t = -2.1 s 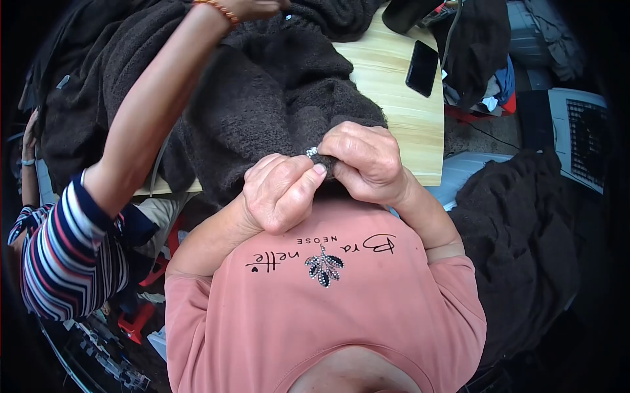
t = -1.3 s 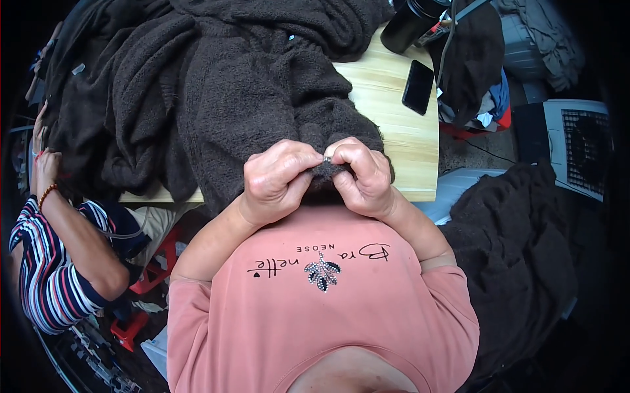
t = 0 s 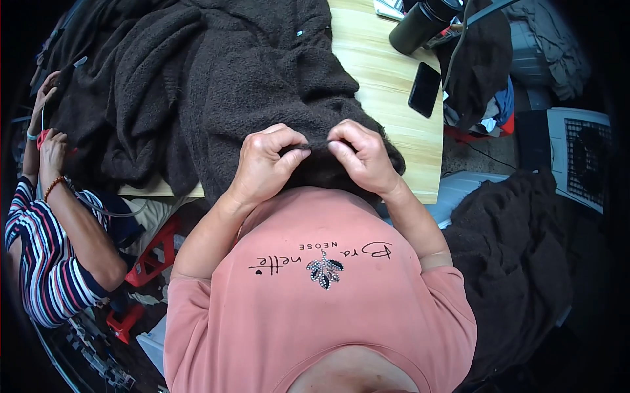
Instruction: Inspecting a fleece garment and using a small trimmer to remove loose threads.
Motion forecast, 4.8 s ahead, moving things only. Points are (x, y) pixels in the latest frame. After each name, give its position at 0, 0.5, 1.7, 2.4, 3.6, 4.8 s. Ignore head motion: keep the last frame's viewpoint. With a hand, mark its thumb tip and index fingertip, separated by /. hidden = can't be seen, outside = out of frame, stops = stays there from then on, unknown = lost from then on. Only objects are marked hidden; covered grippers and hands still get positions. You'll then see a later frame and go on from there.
dark brown fleece cardigan: (281, 108) (286, 108) (289, 112) stops
left hand: (301, 153)/(302, 145) (300, 150)/(300, 154) (330, 158)/(332, 162) (314, 162)/(317, 157) (317, 173)/(316, 161) (301, 149)/(307, 151)
right hand: (335, 144)/(336, 140) (333, 152)/(333, 133) (339, 173)/(340, 169) (327, 167)/(330, 156) (336, 168)/(334, 163) (329, 172)/(328, 164)

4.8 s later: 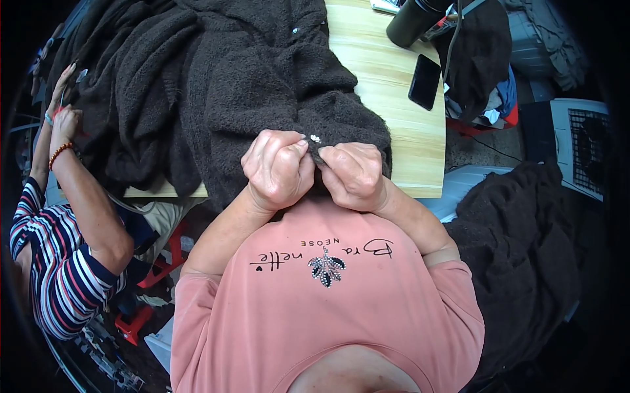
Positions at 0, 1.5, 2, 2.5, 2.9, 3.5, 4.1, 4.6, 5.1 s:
dark brown fleece cardigan: (285, 108) (427, 334) (447, 277) (527, 307) (552, 315) (520, 338) (527, 273) stops
dark brown fleece cardigan: hidden hidden hidden hidden hidden hidden (364, 122) (325, 92) (286, 88)
left hand: (297, 142)/(302, 143) (396, 313)/(421, 273) (507, 250)/(524, 205) unknown
right hand: (327, 165)/(325, 157) (331, 241)/(366, 200) (420, 296)/(438, 290) (412, 345)/(419, 334) (412, 340)/(418, 331) (410, 341)/(416, 332) (411, 327)/(413, 311) (342, 232)/(341, 216) (315, 168)/(320, 128)

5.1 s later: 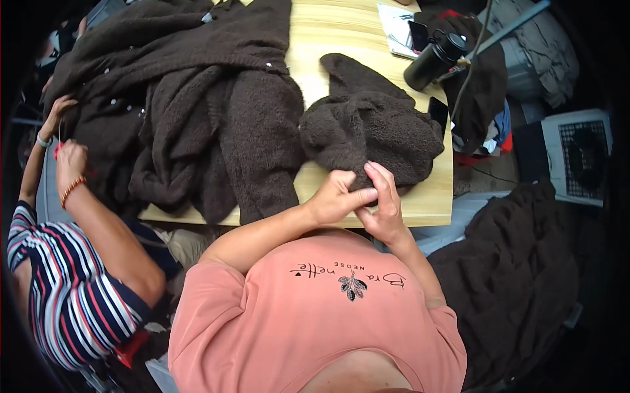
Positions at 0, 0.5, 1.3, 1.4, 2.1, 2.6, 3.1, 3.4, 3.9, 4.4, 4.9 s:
dark brown fleece cardigan: (354, 133) (385, 159) (486, 237) (471, 228) (423, 242) (347, 163) (322, 160) (323, 168) (329, 143) (270, 201) (272, 208)
left hand: (370, 195)/(375, 187) (310, 154)/(314, 143) (436, 254)/(400, 214) (404, 372)/(383, 325) (288, 179)/(200, 148) (380, 204)/(369, 187) (340, 182)/(336, 173) (345, 141)/(347, 119) (337, 86)/(324, 69) (377, 164)/(382, 151) (370, 176)/(371, 168)
right hand: (357, 202)/(368, 167) (466, 168)/(430, 150) (476, 257)/(461, 254) (454, 245)/(437, 229) (500, 243)/(493, 243) (415, 148)/(419, 147) (386, 174)/(375, 144) (382, 156)/(382, 131) (424, 29)/(423, 28) (412, 176)/(401, 170) (383, 174)/(370, 175)

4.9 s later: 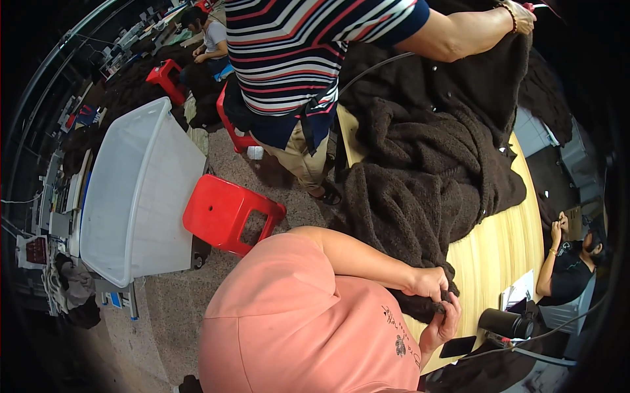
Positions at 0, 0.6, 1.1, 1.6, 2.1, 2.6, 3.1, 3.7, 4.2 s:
dark brown fleece cardigan: (404, 236) (409, 229) (400, 232) (396, 229) (417, 229) (435, 243) (435, 254) (429, 252) (429, 252)
left hand: (435, 304)/(440, 303) (432, 300)/(433, 303) (431, 301)/(432, 300) (426, 288)/(429, 289) (433, 279)/(437, 282) (424, 279)/(434, 284) (430, 283)/(435, 283) (422, 296)/(423, 297) (421, 296)/(421, 296)
right hand: (442, 312)/(443, 302) (431, 314)/(437, 305) (434, 313)/(436, 303) (430, 299)/(431, 294) (432, 299)/(436, 290) (429, 298)/(433, 293) (454, 312)/(456, 306) (429, 304)/(430, 302) (427, 299)/(426, 299)

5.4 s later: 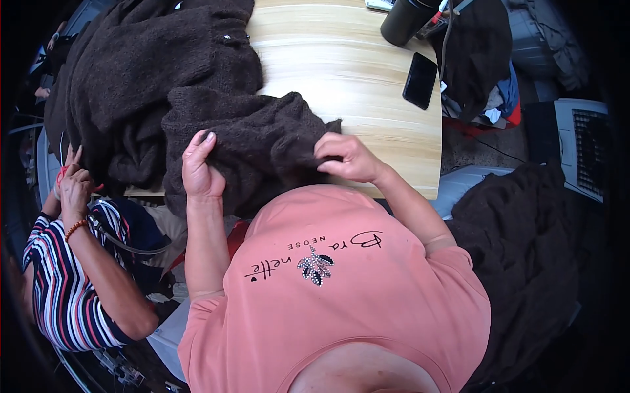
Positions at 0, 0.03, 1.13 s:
dark brown fleece cardigan: (251, 142) (251, 143) (268, 147)
left hand: (214, 136)/(216, 128) (210, 137)/(212, 128) (248, 135)/(254, 128)
right hand: (325, 160)/(324, 154) (320, 166)/(320, 161) (359, 156)/(354, 147)

